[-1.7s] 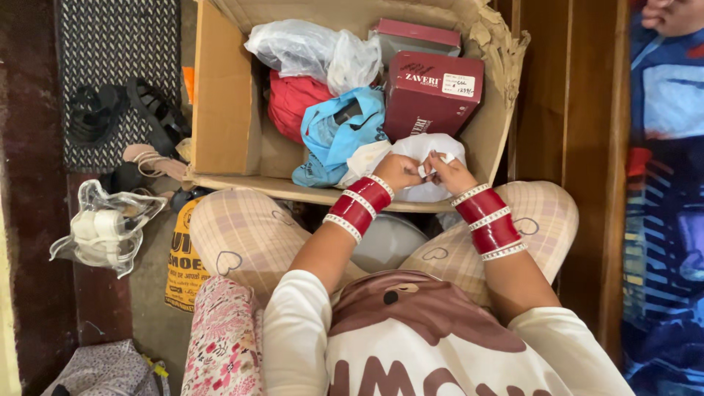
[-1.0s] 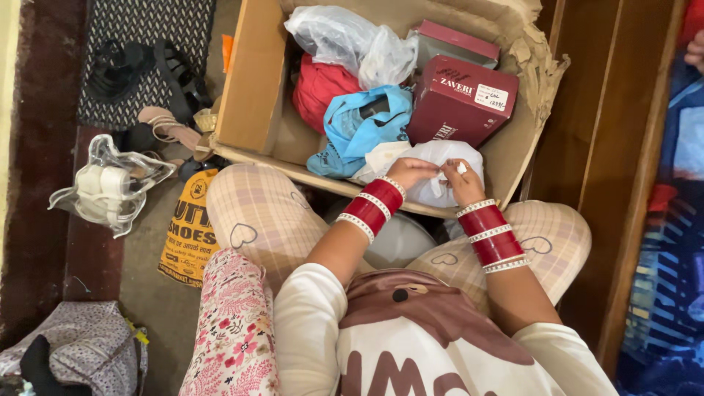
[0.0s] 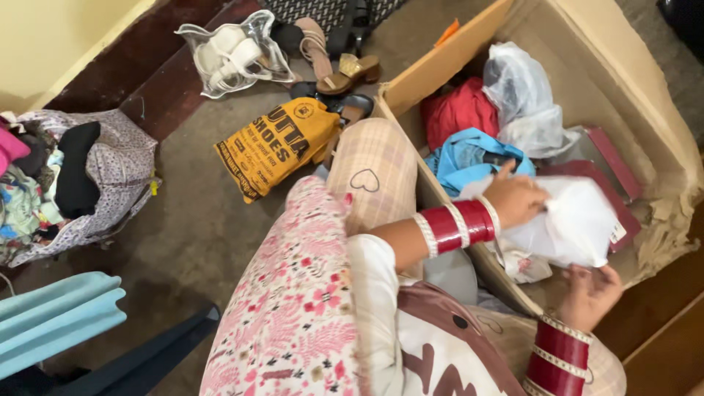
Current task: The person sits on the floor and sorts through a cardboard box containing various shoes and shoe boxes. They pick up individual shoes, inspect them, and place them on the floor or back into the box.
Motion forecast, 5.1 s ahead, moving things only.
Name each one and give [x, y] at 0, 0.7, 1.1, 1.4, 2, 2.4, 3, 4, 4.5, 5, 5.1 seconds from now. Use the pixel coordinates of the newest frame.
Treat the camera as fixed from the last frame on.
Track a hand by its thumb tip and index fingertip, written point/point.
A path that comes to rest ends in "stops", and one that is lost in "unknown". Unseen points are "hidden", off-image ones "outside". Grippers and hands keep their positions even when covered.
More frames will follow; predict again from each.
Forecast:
white plastic bag bundle: [561, 220] [318, 91] [288, 58] [310, 73] stops
maroon Zaveri shoe box with white interior: [600, 198] [600, 198] [600, 198] [600, 198] [577, 200] [558, 218] [574, 212] outside [530, 144] [559, 150] [561, 157]
gold block-heel sandal: hidden hidden hidden hidden hidden [572, 198] [572, 198] [572, 198] [572, 198] [552, 230] [557, 233]
left hand: [537, 209]/[541, 204] [298, 62]/[300, 63] [347, 27]/[322, 23] [501, 148]/[500, 126] [483, 255]/[478, 214] [481, 252]/[482, 209] [482, 254]/[480, 212] [468, 108]/[484, 122] [452, 170]/[445, 143] [450, 170]/[454, 148] [458, 171]/[458, 150]
right hand: [578, 271]/[596, 267] [531, 223]/[537, 216] [509, 233]/[516, 223] [501, 233]/[513, 225] [583, 200]/[621, 202] [528, 239]/[559, 231] [539, 227]/[561, 221] [604, 223]/[638, 234] [554, 246]/[572, 253] [537, 244]/[542, 255] [548, 247]/[552, 257]

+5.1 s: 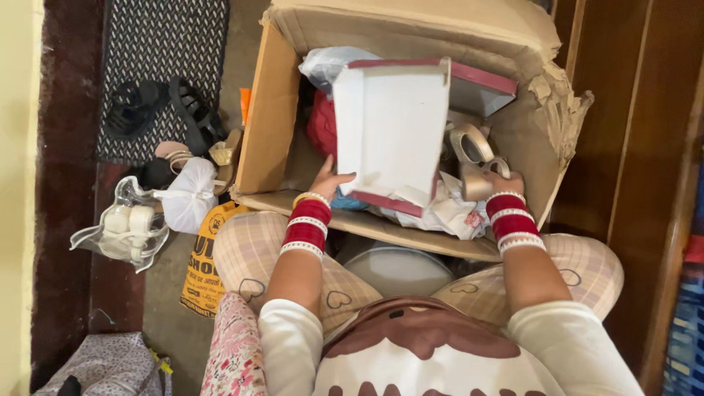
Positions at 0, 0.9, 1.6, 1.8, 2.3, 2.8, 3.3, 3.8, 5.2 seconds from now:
maroon Zaveri shoe box with white interior: [392, 134] [363, 215] [363, 215] [363, 215] [363, 215] [363, 215] [363, 215] [363, 215] [396, 153]
gold block-heel sandal: [475, 160] [404, 169] [399, 167] [397, 141] [360, 135] [354, 132] [373, 139] [425, 160] [421, 169]
left hand: [352, 177]/[344, 152] [419, 215]/[396, 189] [410, 215]/[418, 200] [391, 192]/[403, 180] [336, 182]/[370, 162] [336, 170]/[368, 160] [379, 206]/[379, 179] [410, 231]/[402, 192] [374, 185]/[350, 164]
right hand: [483, 170]/[496, 172] [419, 222]/[426, 211] [397, 255]/[400, 243] [394, 267]/[403, 257] [434, 224]/[456, 200] [427, 221]/[450, 199] [431, 215]/[451, 187] [423, 213]/[429, 187] [432, 181]/[426, 182]

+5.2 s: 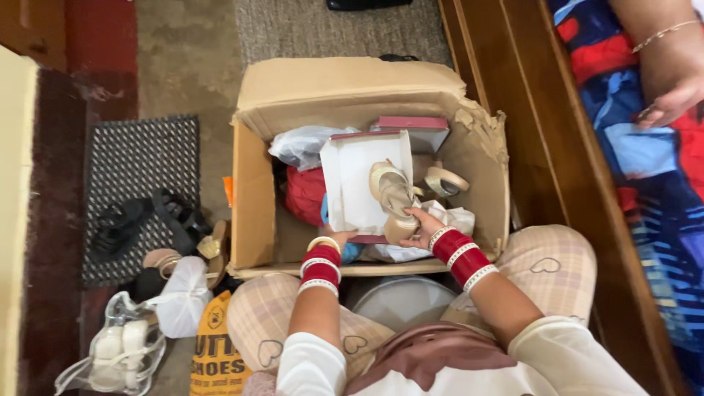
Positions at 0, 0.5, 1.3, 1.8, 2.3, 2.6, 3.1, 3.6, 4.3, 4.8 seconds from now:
maroon Zaveri shoe box with white interior: [368, 185] [383, 193] [397, 215] [408, 274] [408, 258] [396, 252] [386, 250] [374, 244] [360, 206] [356, 219]
gold block-heel sandal: [394, 200] [409, 199] [416, 193] [412, 212] [407, 238] [385, 231] [369, 222] [386, 217] [366, 210] [376, 208]
gold block-heel sandal: [442, 180] [442, 180] [442, 180] [442, 180] [442, 180] [442, 180] [442, 180] [442, 180] [422, 185] [432, 198]
left hand: [360, 227]/[334, 217] [352, 226]/[350, 233] [360, 240]/[358, 242] [352, 289]/[351, 289] [365, 298]/[360, 306] [351, 254]/[335, 230] [356, 253]/[334, 226] [348, 256]/[325, 230] [320, 251]/[316, 234] [324, 249]/[316, 224]
right hand: [406, 208]/[402, 214] [426, 199]/[410, 208] [437, 193]/[414, 208] [437, 206]/[418, 219] [451, 250]/[459, 226] [447, 245]/[442, 233] [387, 272]/[377, 226] [402, 260]/[407, 213] [446, 189]/[444, 177] [437, 198]/[443, 189]

